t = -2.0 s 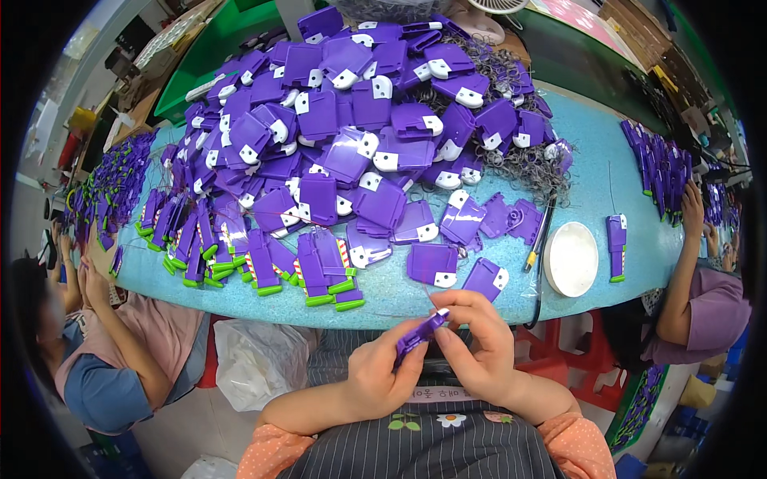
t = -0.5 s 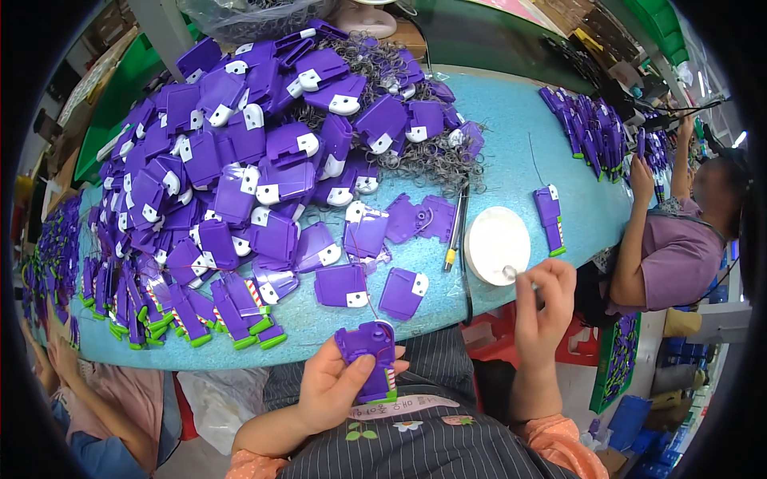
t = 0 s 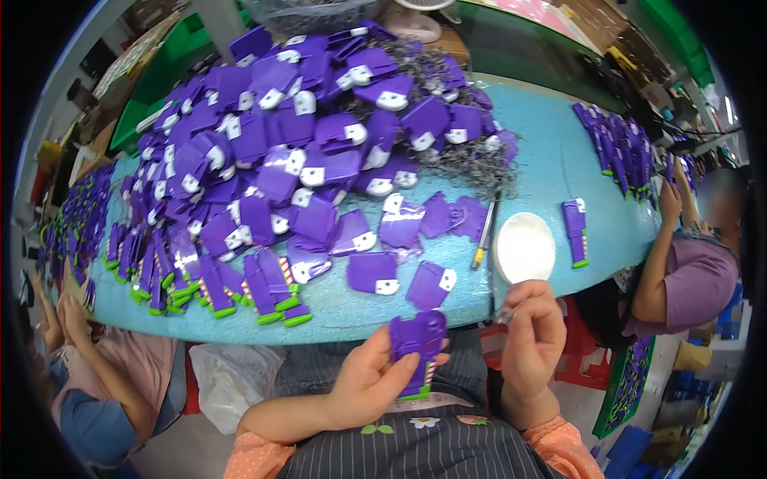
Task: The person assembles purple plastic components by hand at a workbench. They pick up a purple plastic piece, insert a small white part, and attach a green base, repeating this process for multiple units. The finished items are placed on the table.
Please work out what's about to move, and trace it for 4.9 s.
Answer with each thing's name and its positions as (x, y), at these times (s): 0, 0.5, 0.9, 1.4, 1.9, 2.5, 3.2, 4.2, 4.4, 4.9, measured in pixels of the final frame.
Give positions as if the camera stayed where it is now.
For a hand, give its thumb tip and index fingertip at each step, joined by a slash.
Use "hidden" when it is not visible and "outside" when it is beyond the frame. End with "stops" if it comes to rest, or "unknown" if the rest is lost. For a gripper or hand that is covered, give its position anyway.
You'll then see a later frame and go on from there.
purple toy wing assembly with green tip: (417, 350) (419, 353) (405, 383) (390, 380) (392, 383) (397, 378) (403, 379) (396, 380) (393, 376) (382, 338)
small metal torsion spring: (503, 315) (445, 339) hidden hidden hidden hidden hidden hidden hidden hidden
purple cover plate with white corner: (430, 285) (430, 285) (430, 285) (403, 363) (401, 364) (402, 371) (407, 376) (400, 370) (396, 368) (371, 322)
left hand: (414, 358)/(428, 325) (416, 366)/(433, 341) (400, 396)/(421, 368) (399, 397)/(410, 358) (406, 386)/(410, 365) (398, 390)/(397, 365) (407, 394)/(405, 374) (400, 380)/(397, 366) (398, 373)/(399, 361) (372, 339)/(377, 324)
right hand: (512, 317)/(512, 316) (457, 339)/(465, 329) (445, 319)/(461, 285) (422, 363)/(412, 342) (418, 361)/(422, 328) (418, 371)/(411, 346) (427, 384)/(418, 346) (416, 377)/(417, 366) (409, 365)/(416, 362) (413, 380)/(413, 367)

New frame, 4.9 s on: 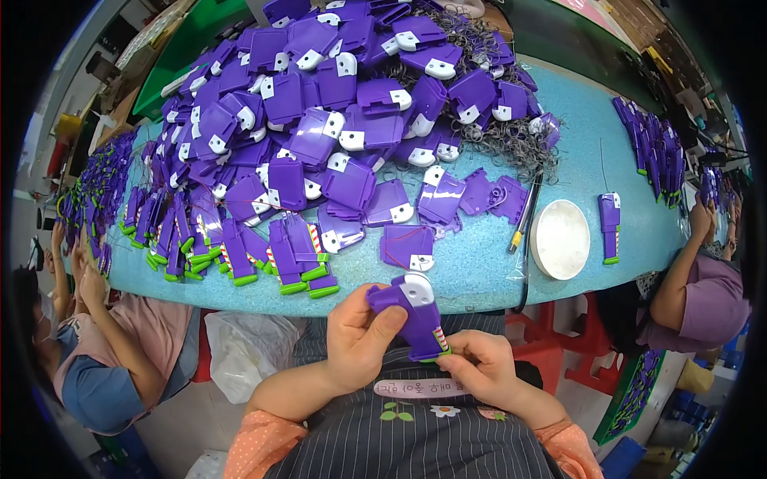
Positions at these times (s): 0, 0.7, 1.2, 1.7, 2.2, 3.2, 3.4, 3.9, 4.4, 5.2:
purple toy wing assembly with green tip: (413, 317) (424, 340) (447, 360) (439, 353) (618, 222) (610, 225) stops
purple cover plate with white corner: (403, 299) (425, 340) (447, 359) (440, 351) (622, 200) (608, 209) stops
purple cover plate with white corner: (407, 247) (407, 247) (407, 247) (407, 247) (419, 252) (448, 281) (451, 268) stops
purple plastic housing half: hidden hidden hidden hidden hidden (356, 302) (244, 278) (296, 276) (413, 340) (391, 325)
purple striped wing insert with green tip: (303, 245) (303, 245) (303, 245) (303, 245) (303, 245) (303, 245) (303, 245) (328, 304) (385, 377) (388, 356)
left hand: (401, 317)/(407, 301) (429, 343)/(425, 325) (435, 364)/(442, 350) (433, 365)/(439, 338) (406, 273)/(415, 225) (352, 311)/(360, 289) (239, 280)/(255, 260) (286, 280)/(305, 263) (403, 346)/(420, 333) (386, 341)/(404, 314)
right hand: (437, 364)/(437, 350) (435, 344)/(437, 332) (445, 366)/(445, 349) (448, 356)/(454, 341) (625, 210)/(632, 205) (433, 318)/(461, 260) (351, 301)/(342, 253) (362, 342)/(352, 317) (402, 253)/(386, 251) (429, 320)/(432, 314)

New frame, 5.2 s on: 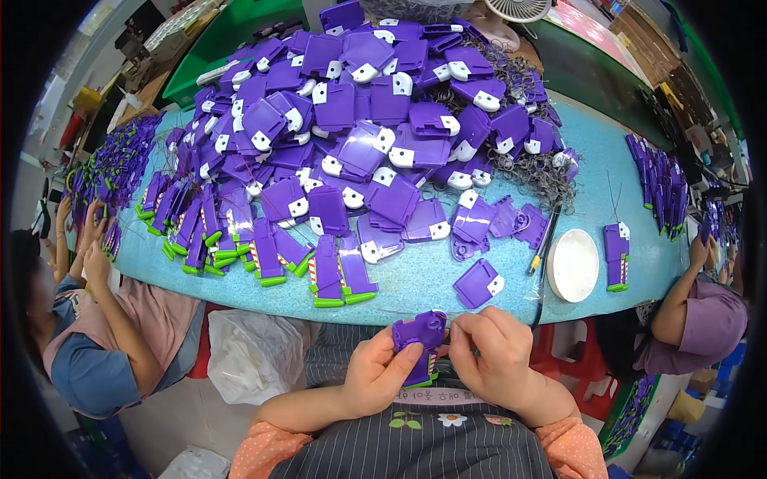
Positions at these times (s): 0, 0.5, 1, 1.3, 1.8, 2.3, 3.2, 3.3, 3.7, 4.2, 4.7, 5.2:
purple cover plate with white corner: (478, 284) (478, 284) (478, 284) (478, 284) (478, 284) (478, 284) (478, 284) (478, 284) (478, 284) (478, 284) (460, 360) (453, 356)
purple plastic housing half: (419, 334) (421, 334) (448, 376) (435, 331) (425, 323) (425, 328) (445, 335) (462, 332) (475, 331) (454, 383) (436, 361) (446, 357)
purple striped wing insert with green tip: (418, 363) (422, 359) (427, 359) (430, 358) (436, 358) (428, 361) (445, 372) (460, 367) (467, 364) (448, 404) (434, 399) (437, 395)
small metal torsion spring: hidden hidden hidden hidden hidden hidden (587, 287) (572, 303) (493, 329) hidden hidden hidden
left hand: (415, 349)/(433, 325) (421, 351)/(431, 326) (432, 377)/(447, 352) (425, 344)/(428, 315) (427, 344)/(431, 310) (423, 343)/(436, 319) (443, 355)/(458, 328) (458, 350)/(474, 321) (467, 353)/(484, 322) (445, 397)/(467, 375) (437, 390)/(452, 354) (448, 378)/(453, 359)
right hand: (457, 331)/(462, 326) (452, 333)/(459, 328) (460, 282)/(468, 278) (439, 339)/(438, 311) (435, 332)/(430, 318) (482, 180)/(485, 175) (592, 302)/(598, 298) (575, 316)/(580, 312) (506, 339)/(507, 330) (495, 336)/(497, 323) (470, 365)/(469, 340) (460, 362)/(469, 324)

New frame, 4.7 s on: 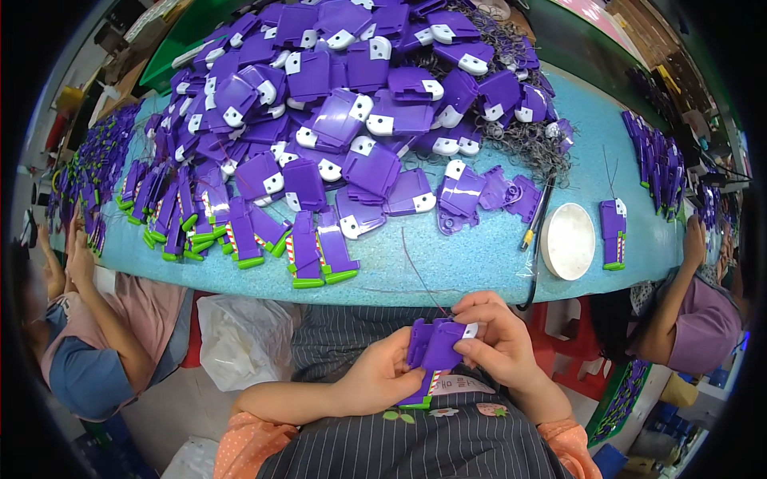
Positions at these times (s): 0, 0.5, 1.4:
purple cover plate with white corner: (448, 342) (440, 338) (413, 311)
purple plastic housing half: (423, 342) (434, 338) (410, 314)
purple striped wing insert with green tip: (422, 383) (425, 379) (437, 339)
left hand: (426, 373)/(440, 335) (436, 360)/(441, 341) (420, 328)/(423, 311)
right hand: (459, 347)/(457, 321) (449, 344)/(458, 302) (448, 353)/(455, 338)

